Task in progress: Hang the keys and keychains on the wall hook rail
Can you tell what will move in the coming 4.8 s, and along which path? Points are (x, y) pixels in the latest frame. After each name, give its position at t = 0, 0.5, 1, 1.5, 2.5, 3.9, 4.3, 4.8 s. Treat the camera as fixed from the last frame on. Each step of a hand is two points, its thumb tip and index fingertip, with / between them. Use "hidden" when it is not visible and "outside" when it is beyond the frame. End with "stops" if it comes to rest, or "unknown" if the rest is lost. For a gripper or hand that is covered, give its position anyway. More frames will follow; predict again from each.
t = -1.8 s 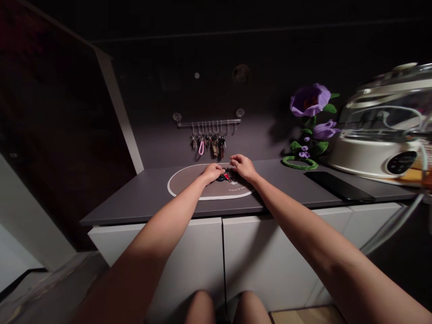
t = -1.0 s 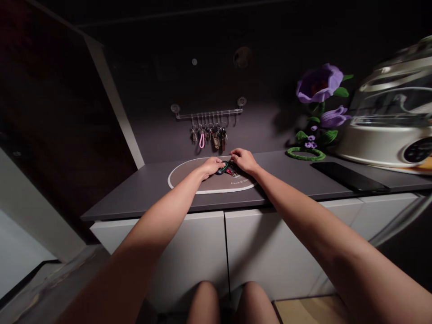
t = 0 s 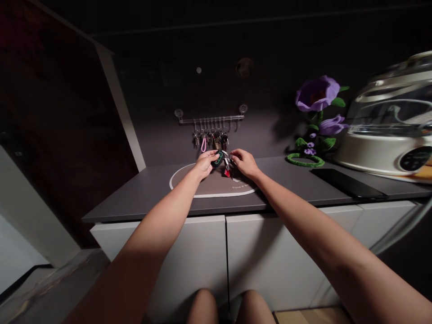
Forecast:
key bunch with green cord: (221, 159) (222, 157) (223, 157) (230, 160) (238, 138) (236, 142) stops
left hand: (220, 155)/(219, 151) (219, 153)/(220, 148) (221, 153)/(219, 149) (229, 160)/(226, 154) (219, 156)/(220, 162) (221, 159)/(224, 162) (225, 162)/(226, 163) (225, 166)/(225, 166)
right hand: (233, 156)/(229, 154) (230, 154)/(228, 154) (233, 149)/(233, 151) (235, 147)/(235, 150) (239, 125)/(238, 129) (236, 130)/(235, 130) (237, 142)/(236, 140) (236, 163)/(236, 165)

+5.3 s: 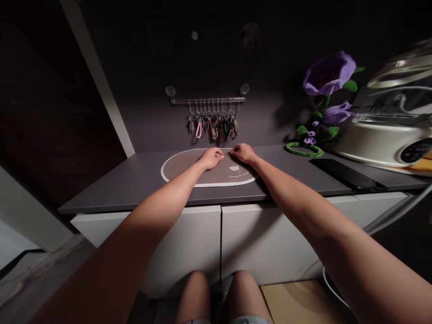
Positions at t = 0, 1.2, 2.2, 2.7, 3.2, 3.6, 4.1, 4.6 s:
key with red tag: hidden (225, 148) (234, 134) (245, 116) (242, 117) stops
left hand: (223, 158)/(223, 156) (223, 146)/(222, 148) (227, 145)/(224, 148) (228, 151)/(225, 154) (228, 152)/(225, 154) (226, 151)/(224, 152) (230, 144)/(212, 120) (209, 168)/(192, 134)
right hand: (231, 153)/(231, 154) (224, 144)/(225, 145) (234, 130)/(235, 131) (243, 106)/(246, 109) (241, 109)/(243, 111) (242, 115)/(244, 115) (236, 132)/(248, 114) (226, 164)/(241, 130)

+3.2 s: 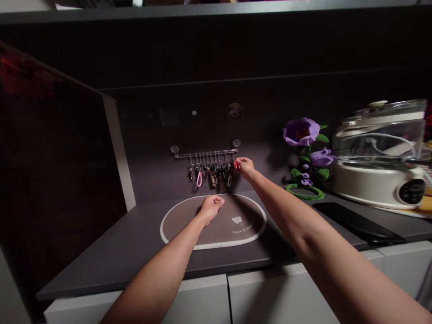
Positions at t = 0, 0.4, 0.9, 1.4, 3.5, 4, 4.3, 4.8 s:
key bunch with green cord: (229, 176) (229, 176) (229, 176) (229, 176) hidden hidden hidden (213, 209)
key with red tag: (236, 166) (235, 168) (235, 170) (235, 170) hidden hidden hidden (230, 204)
keychain with pink loop: (199, 178) (199, 178) (199, 178) (199, 178) hidden hidden (200, 206) (191, 218)
keys with brown fob: (213, 179) (213, 179) (213, 179) (213, 179) hidden hidden (206, 217) (201, 222)
metal key bunch: (206, 173) (206, 173) (206, 173) (206, 173) hidden hidden (200, 199) (196, 211)
keys with black fob: (221, 174) (221, 174) (221, 174) (221, 174) hidden hidden hidden (205, 210)
left hand: (226, 201)/(224, 203) (225, 200)/(223, 201) (226, 196)/(209, 172) (208, 225)/(190, 189) unknown
right hand: (234, 158)/(236, 161) (236, 164)/(237, 163) (231, 184)/(240, 166) (225, 221)/(236, 182) (231, 151)/(230, 151) (223, 164)/(223, 165) unknown

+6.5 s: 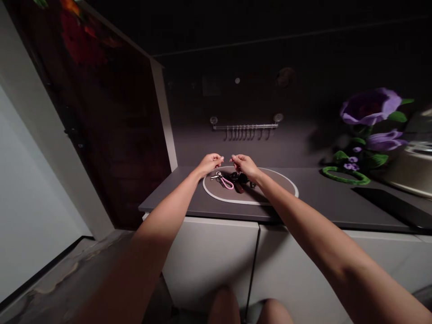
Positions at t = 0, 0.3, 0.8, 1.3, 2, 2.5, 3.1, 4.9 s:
small silver key set: (214, 176) (214, 176) (214, 176) (217, 176) (219, 167) (221, 166) (227, 145) (227, 145)
left hand: (225, 158)/(222, 162) (221, 166)/(222, 166) (218, 173)/(221, 173) (219, 170)/(220, 171) (220, 161)/(219, 160) (223, 162)/(220, 161) (220, 164)/(221, 168) (217, 164)/(220, 165)
right hand: (231, 156)/(232, 161) (226, 163)/(225, 164) (226, 172)/(224, 172) (226, 172)/(223, 172) (223, 162)/(221, 163) (222, 163)/(224, 164) (229, 141)/(231, 143) (228, 147)/(231, 145)

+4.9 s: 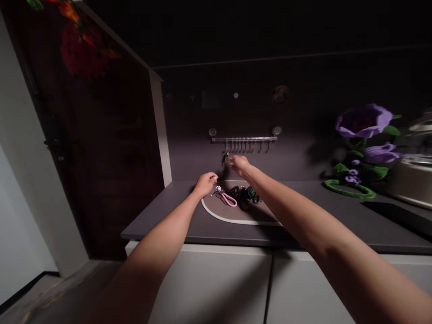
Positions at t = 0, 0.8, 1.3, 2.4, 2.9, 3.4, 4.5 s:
small dark and silver key set: (217, 192) (217, 192) (217, 193) (219, 182) (222, 181) (230, 171) hidden
left hand: (216, 177)/(219, 179) (217, 187)/(215, 189) (218, 186)/(217, 188) (219, 174)/(217, 177) (221, 174)/(219, 176) (221, 180)/(221, 184) (221, 182)/(220, 188)
right hand: (228, 159)/(230, 157) (224, 186)/(221, 186) (222, 187)/(221, 186) (219, 177)/(220, 177) (221, 175)/(223, 176) (229, 168)/(231, 170) unknown

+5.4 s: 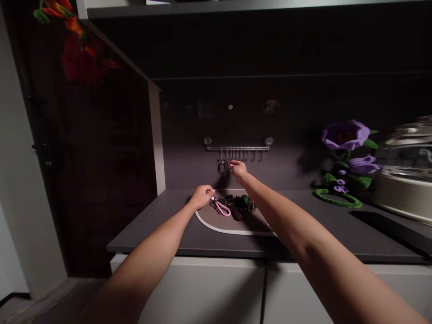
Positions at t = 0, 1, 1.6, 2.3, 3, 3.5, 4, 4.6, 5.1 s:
keychain with pink loop: (222, 208) (222, 208) (221, 208) (217, 201) (216, 194) (216, 193) (219, 193) (231, 186) (234, 166)
left hand: (214, 191)/(212, 197) (214, 199)/(214, 200) (213, 201)/(212, 201) (213, 188)/(212, 189) (210, 184)/(210, 185) (212, 180)/(210, 182) (216, 181)/(213, 182) (216, 189)/(216, 193) (218, 192)/(218, 195)
right hand: (228, 164)/(229, 161) (222, 195)/(219, 195) (219, 195)/(216, 194) (216, 190)/(215, 187) (219, 188)/(214, 184) (216, 187)/(214, 185) (219, 183)/(220, 185) (230, 172)/(232, 175) (235, 156)/(236, 157)

